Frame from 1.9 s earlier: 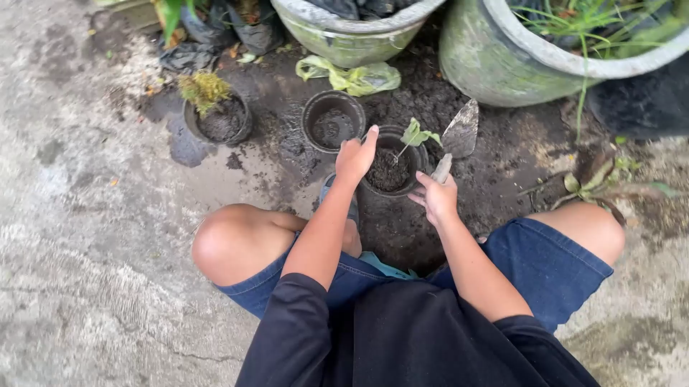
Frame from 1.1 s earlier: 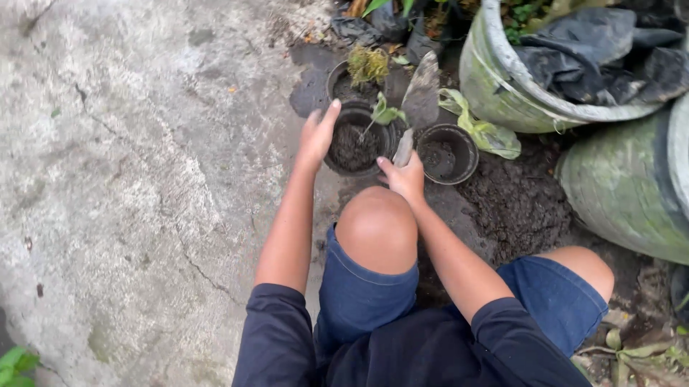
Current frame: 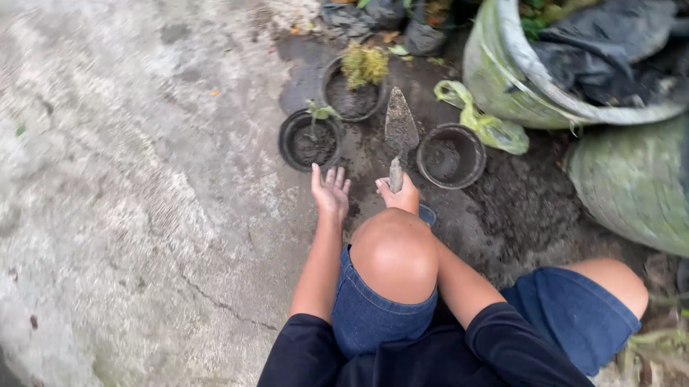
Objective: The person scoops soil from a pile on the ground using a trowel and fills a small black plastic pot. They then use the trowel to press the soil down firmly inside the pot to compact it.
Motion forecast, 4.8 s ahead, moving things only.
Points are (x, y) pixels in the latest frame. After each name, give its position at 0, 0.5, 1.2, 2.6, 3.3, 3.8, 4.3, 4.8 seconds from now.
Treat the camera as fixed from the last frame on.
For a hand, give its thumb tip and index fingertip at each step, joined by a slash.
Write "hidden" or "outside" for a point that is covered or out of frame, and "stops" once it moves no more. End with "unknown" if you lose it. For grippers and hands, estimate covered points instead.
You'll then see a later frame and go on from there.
metal trowel with grey handle: (399, 134) (503, 163) (517, 173) (496, 166) (495, 167) (481, 170) (519, 180) (621, 244)
empty black plastic pot: (450, 157) (450, 157) (461, 164) (443, 150) (441, 150) (435, 152) (504, 145) (597, 173)
left hand: (313, 163)/(319, 172) (425, 168)/(416, 159) (425, 176)/(413, 164) (440, 184)/(436, 185) (433, 182)/(432, 182) (445, 182)/(445, 184) (484, 134)/(489, 132) (578, 135)/(590, 147)
right hand: (379, 180)/(386, 180) (460, 193)/(473, 197) (466, 196)/(474, 197) (445, 188)/(456, 191) (442, 189)/(451, 188) (433, 187)/(442, 188) (474, 204)/(478, 209) (566, 268)/(558, 268)

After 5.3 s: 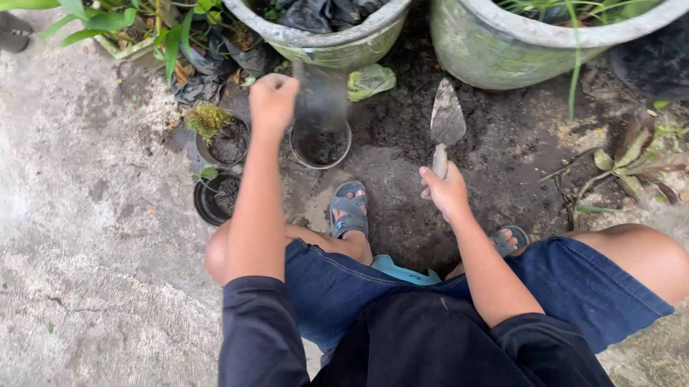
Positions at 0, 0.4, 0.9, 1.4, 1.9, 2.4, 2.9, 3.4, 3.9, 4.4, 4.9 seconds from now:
metal trowel with grey handle: (446, 125) (391, 146) (402, 144) (403, 141) (503, 86) (555, 102) (539, 92) (537, 82) (526, 85) (447, 129) (404, 182)
empty black plastic pot: (319, 99) (247, 90) (298, 90) (311, 99) stops
muddy grey-rimmed plastic pot: (321, 143) (321, 143) (321, 143) (334, 143) (432, 95) (484, 120) (461, 118) (458, 115) (452, 120) (427, 169) (410, 165)
left hand: (294, 87)/(297, 88) (260, 94)/(263, 92) (290, 106)/(280, 100) (305, 148)/(301, 137) (377, 85)/(372, 60) (436, 113)/(431, 95) (432, 106)/(407, 81) (437, 96)/(405, 73) (429, 113)/(404, 74) (397, 125)/(384, 169) (374, 165)/(370, 174)
right hand: (425, 168)/(433, 170) (386, 188)/(397, 190) (395, 185)/(404, 190) (399, 184)/(409, 183) (483, 147)/(486, 150) (495, 162)/(514, 159) (477, 166)/(491, 153) (480, 161)/(496, 149) (475, 162)/(491, 151) (440, 194)/(447, 183) (426, 216)/(430, 214)

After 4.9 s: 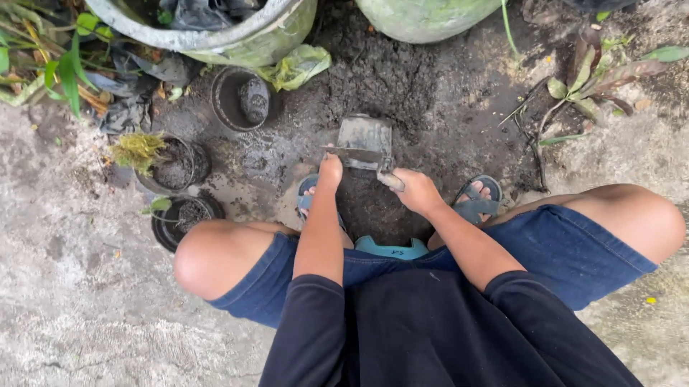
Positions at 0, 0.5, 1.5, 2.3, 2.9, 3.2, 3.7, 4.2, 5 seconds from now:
metal trowel with grey handle: (364, 159) (409, 92) (367, 126) (381, 147) (407, 124) (401, 127) (392, 138) (390, 132) (397, 128)
muddy grey-rimmed plastic pot: (364, 142) (366, 139) (361, 160) (366, 160) (370, 155) stops
left hand: (329, 149)/(329, 158) (333, 141)/(323, 146) (326, 133)/(326, 143) (339, 122)/(334, 135) (343, 121)/(335, 133) (338, 122)/(332, 134) (341, 123)/(334, 136) stops
right hand: (393, 188)/(397, 185) (398, 145)/(407, 138) (395, 172)/(399, 159) (399, 197)/(407, 181) (402, 183)/(416, 172) stops

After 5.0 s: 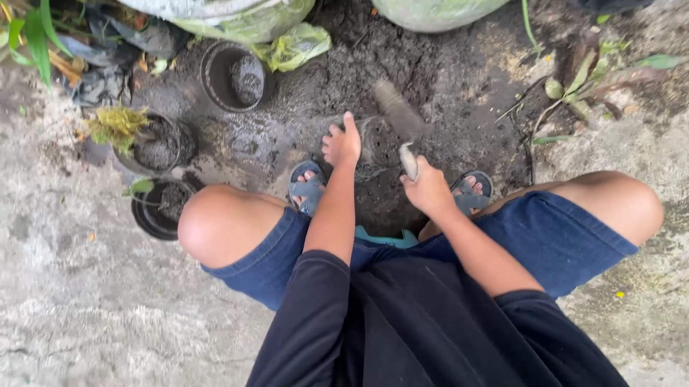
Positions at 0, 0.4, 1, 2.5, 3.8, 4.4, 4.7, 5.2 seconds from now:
metal trowel with grey handle: (399, 119) (413, 112) (484, 75) (397, 166) (397, 181) (397, 160) (395, 169) (394, 152)
muddy grey-rimmed plastic pot: (372, 146) (374, 151) (415, 167) (382, 164) stops
left hand: (345, 113)/(331, 127) (343, 115)/(331, 128) (451, 182)/(428, 178) (356, 171)/(347, 172) (371, 205)/(349, 143) (372, 205)/(354, 142) (377, 203)/(357, 141) (378, 201)/(358, 140)
right hand: (400, 179)/(412, 166) (403, 173)/(418, 162) (459, 144)/(468, 143) (410, 195)/(423, 181) (427, 196)/(419, 195) (418, 188)/(411, 175) (417, 186)/(413, 184) (423, 166)/(422, 168)

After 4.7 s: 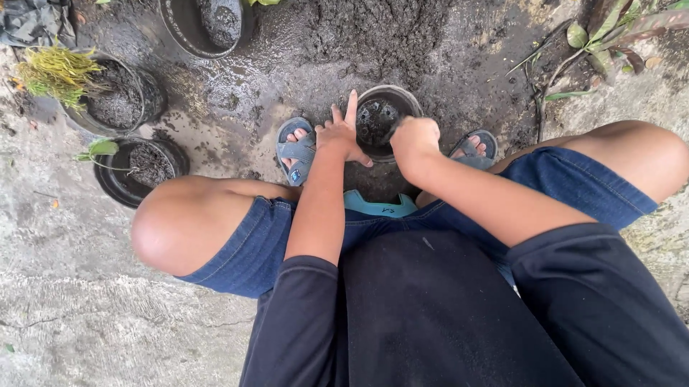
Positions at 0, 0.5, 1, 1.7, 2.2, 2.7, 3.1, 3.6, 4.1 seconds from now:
metal trowel with grey handle: (392, 129) (392, 108) (399, 119) (403, 126) (403, 126) (400, 128) (403, 131) (399, 137) (388, 139)
left hand: (371, 167)/(350, 95) (372, 164)/(351, 94) (371, 166)/(353, 96) (385, 175)/(354, 131) (381, 174)/(352, 120) (375, 171)/(351, 110) (376, 172)/(352, 112) (378, 174)/(351, 117) (370, 167)/(347, 124)
right hand: (417, 149)/(412, 146) (423, 125)/(422, 127) (433, 133)/(435, 144) (434, 159)/(429, 152) (435, 140)/(435, 148) (431, 149)/(429, 152) (434, 150)/(431, 149) (424, 163)/(422, 167) (413, 163)/(417, 161)

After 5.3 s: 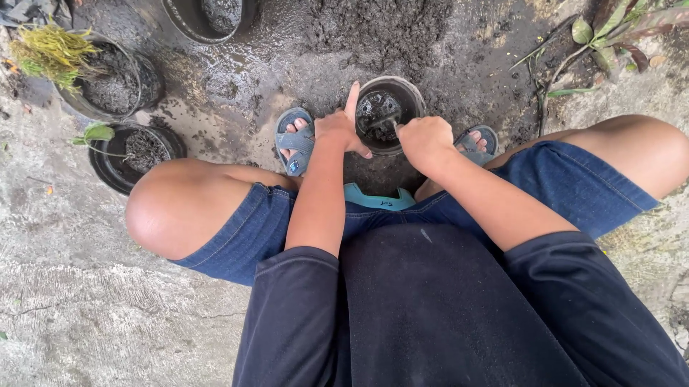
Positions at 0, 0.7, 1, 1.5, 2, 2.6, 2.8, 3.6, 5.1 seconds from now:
metal trowel with grey handle: (388, 121) (404, 107) (397, 112) (398, 101) (399, 115) (399, 114) (400, 106) (391, 100) (395, 116)
left hand: (371, 159)/(352, 86) (372, 159)/(352, 89) (372, 160)/(352, 88) (371, 158)/(352, 86) (372, 162)/(351, 93) (375, 163)/(351, 99) (369, 160)/(350, 87) (367, 158)/(350, 85) (373, 129)/(352, 83)
right hand: (413, 137)/(417, 144) (418, 140)/(417, 128) (414, 140)/(406, 125) (423, 132)/(413, 119) (424, 135)/(420, 131) (424, 136)/(417, 130) (418, 127)/(411, 119) (420, 129)/(415, 121) (425, 143)/(415, 127)

